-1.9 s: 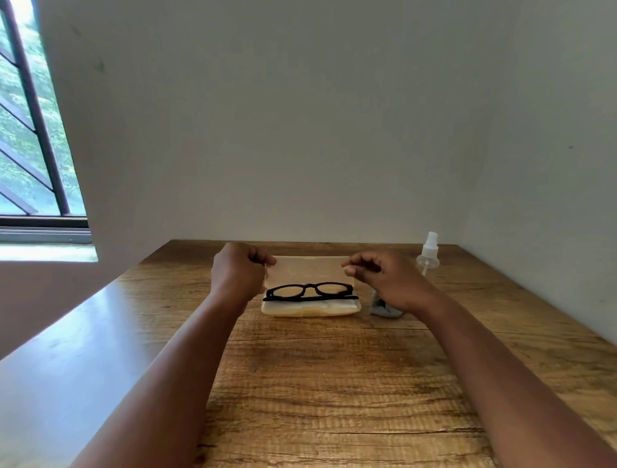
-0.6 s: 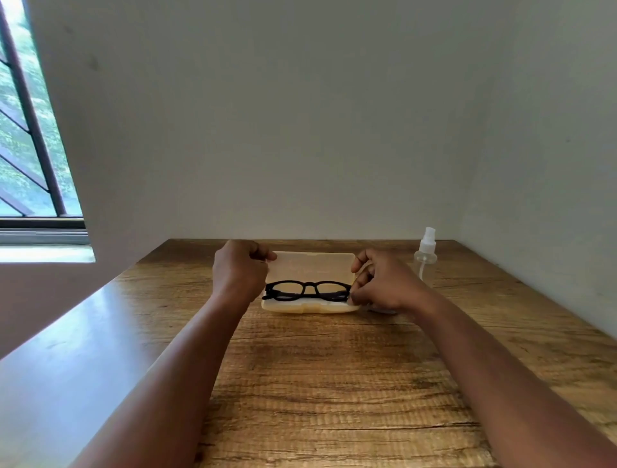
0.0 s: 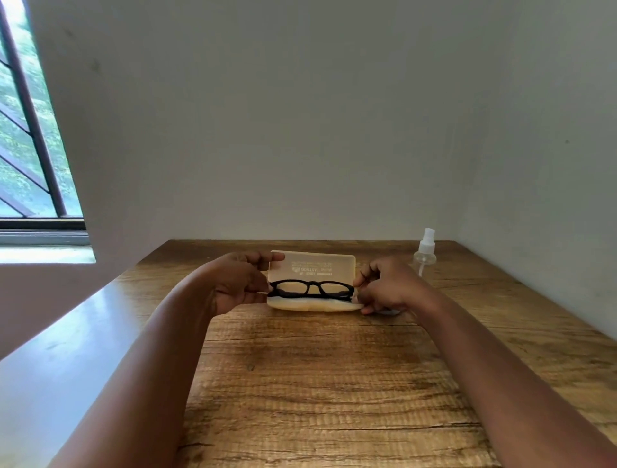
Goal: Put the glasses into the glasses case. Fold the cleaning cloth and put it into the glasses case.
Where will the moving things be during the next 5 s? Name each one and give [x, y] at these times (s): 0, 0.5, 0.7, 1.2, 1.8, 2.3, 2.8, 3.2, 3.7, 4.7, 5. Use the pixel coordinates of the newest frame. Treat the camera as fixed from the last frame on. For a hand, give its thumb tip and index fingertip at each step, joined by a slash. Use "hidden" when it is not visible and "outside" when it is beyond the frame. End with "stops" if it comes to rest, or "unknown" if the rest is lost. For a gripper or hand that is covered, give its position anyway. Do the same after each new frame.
translucent yellow glasses case: [312, 282] [313, 284] [311, 284] [311, 284] [312, 283] [352, 284] stops
black-framed glasses: [311, 290] [312, 292] [311, 291] [311, 291] [330, 287] stops
gray cleaning cloth: [389, 312] [389, 312] [389, 312] [389, 312] [389, 312] [387, 306] [377, 286] [355, 267] [335, 272] [312, 272] [310, 268]
left hand: [269, 290]/[287, 261] [269, 298]/[286, 266] [268, 292]/[284, 272] [266, 294]/[282, 277] [283, 274]/[288, 267] [332, 273]/[342, 264] [329, 257]/[337, 252] [362, 268]/[342, 242] [319, 225]/[327, 231] [297, 211]/[306, 227] [285, 207]/[293, 225]
right hand: [359, 303]/[356, 289] [357, 304]/[355, 292] [352, 301]/[350, 281] [352, 296]/[345, 289] [383, 262]/[375, 261] [377, 287]/[370, 281] [378, 248]/[375, 251] [353, 226]/[347, 226] [351, 232]/[344, 232] [313, 292]/[312, 264] [326, 278]/[334, 269]

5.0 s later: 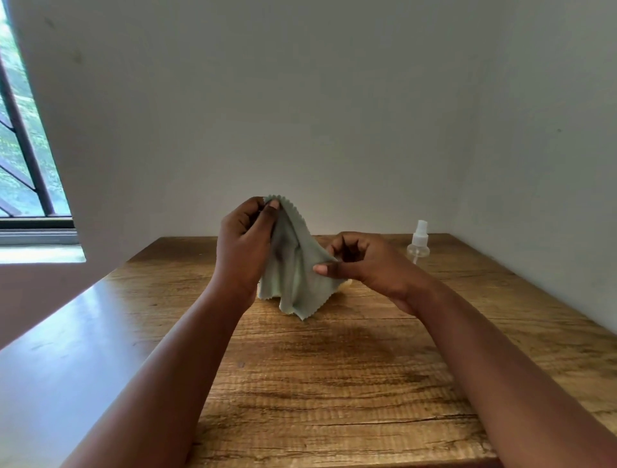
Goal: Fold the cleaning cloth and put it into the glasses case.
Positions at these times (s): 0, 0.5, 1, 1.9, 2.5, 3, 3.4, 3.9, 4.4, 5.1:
gray cleaning cloth: [296, 261] [298, 264] [291, 260] [308, 275] [312, 282] [324, 293] [325, 293] [327, 290] [329, 291] [317, 278]
left hand: [274, 201]/[283, 218] [254, 210]/[257, 237] [236, 208]/[253, 222] [290, 236]/[290, 234] [280, 253]/[301, 247] [307, 242]/[308, 235] [309, 236]/[319, 223] [306, 242]/[318, 217] [308, 241]/[315, 211] [297, 237]/[301, 226]
right hand: [317, 272]/[326, 263] [336, 246]/[342, 232] [344, 247]/[341, 239] [345, 252]/[330, 239] [329, 240]/[329, 239] [316, 255]/[323, 255] [318, 249]/[324, 252] [323, 241]/[324, 246] [320, 243]/[323, 250] [320, 252]/[330, 248]

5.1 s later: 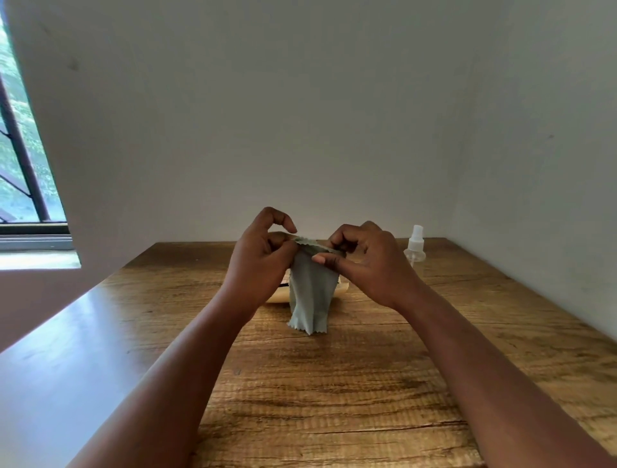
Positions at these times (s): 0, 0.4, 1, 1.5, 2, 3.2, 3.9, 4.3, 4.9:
gray cleaning cloth: [312, 285] [307, 276] [310, 274] [313, 268] [305, 267] [319, 266] [323, 261] [326, 258] [319, 265]
left hand: [293, 243]/[297, 232] [281, 244]/[304, 246] [315, 258]/[309, 236] [313, 258]/[308, 231] [312, 256]/[310, 224] [296, 259]/[317, 218] [300, 251]/[294, 241] [299, 249]/[296, 241] [288, 248]/[303, 246]
right hand: [316, 257]/[326, 253] [325, 250]/[332, 248] [329, 254]/[328, 242] [345, 222]/[333, 224] [333, 241]/[328, 234] [334, 245]/[333, 239] [345, 240]/[342, 232] [347, 238]/[343, 227] [348, 244]/[338, 245]

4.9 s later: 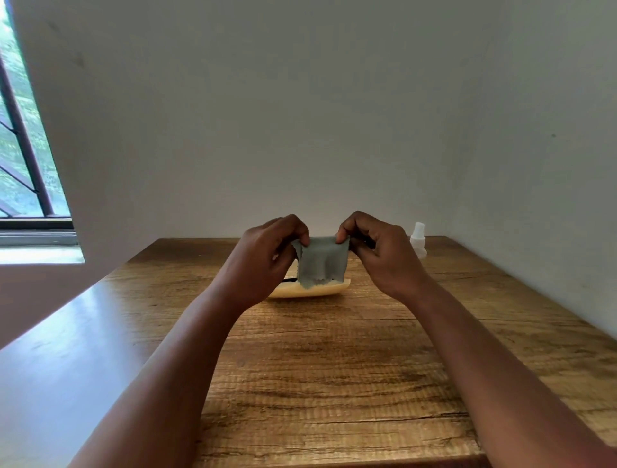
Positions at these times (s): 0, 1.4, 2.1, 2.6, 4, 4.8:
gray cleaning cloth: [322, 261] [321, 252] [332, 262] [330, 280] [327, 263] [321, 252]
left hand: [291, 243]/[306, 241] [297, 247]/[307, 238] [317, 261]/[326, 246] [323, 262]/[324, 255] [303, 251]/[315, 250] [297, 252]/[305, 246]
right hand: [351, 240]/[340, 240] [346, 245]/[338, 239] [349, 233]/[335, 226] [331, 242]/[323, 237] [349, 246]/[333, 248] [340, 249]/[336, 244]

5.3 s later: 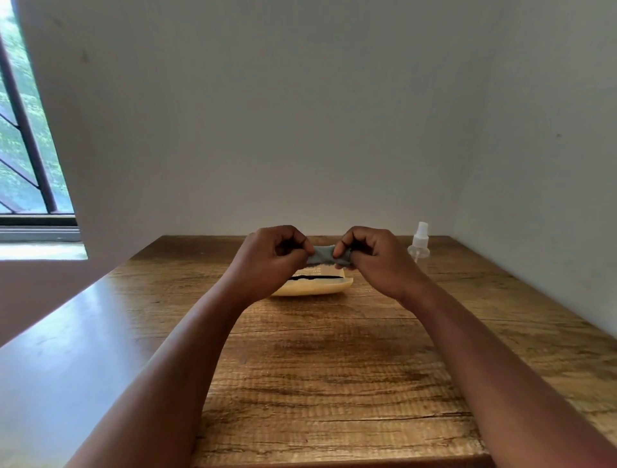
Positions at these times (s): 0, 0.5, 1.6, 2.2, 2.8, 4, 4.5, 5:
translucent yellow glasses case: [308, 278] [308, 278] [308, 278] [308, 278] [304, 285] [295, 284] [305, 286] [312, 284]
gray cleaning cloth: [327, 256] [321, 258] [322, 256] [338, 255] [298, 266] [303, 286] [314, 284] hidden
left hand: [306, 255]/[313, 251] [308, 257]/[305, 240] [309, 259]/[298, 228] [279, 255]/[261, 243] [271, 271]/[276, 243] [276, 268]/[284, 249] [297, 266]/[298, 248] [313, 298]/[315, 267]
right hand: [348, 252]/[335, 256] [333, 243]/[341, 245] [335, 247]/[331, 249] [348, 243]/[344, 246] [311, 252]/[307, 257] [307, 282]/[297, 278] [319, 313]/[317, 240] [319, 285]/[319, 263]

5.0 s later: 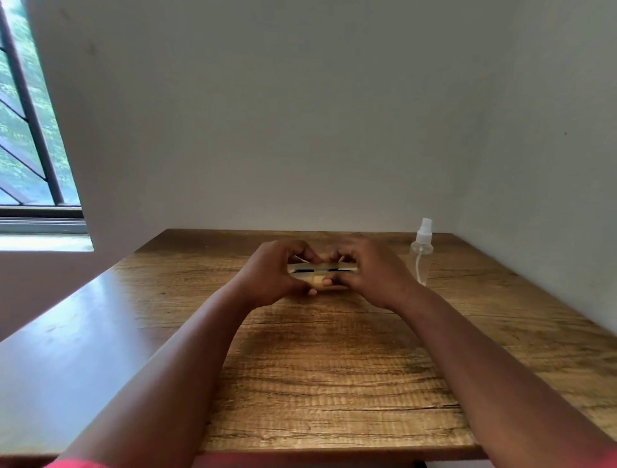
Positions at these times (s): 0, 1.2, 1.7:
translucent yellow glasses case: [319, 275] [332, 284] [330, 283]
small clear spray bottle: [421, 252] [419, 250] [387, 252]
left hand: [317, 292]/[319, 261] [332, 303]/[327, 272] [324, 300]/[326, 262]
right hand: [323, 278]/[323, 257] [398, 248]/[432, 197] [381, 235]/[401, 200]

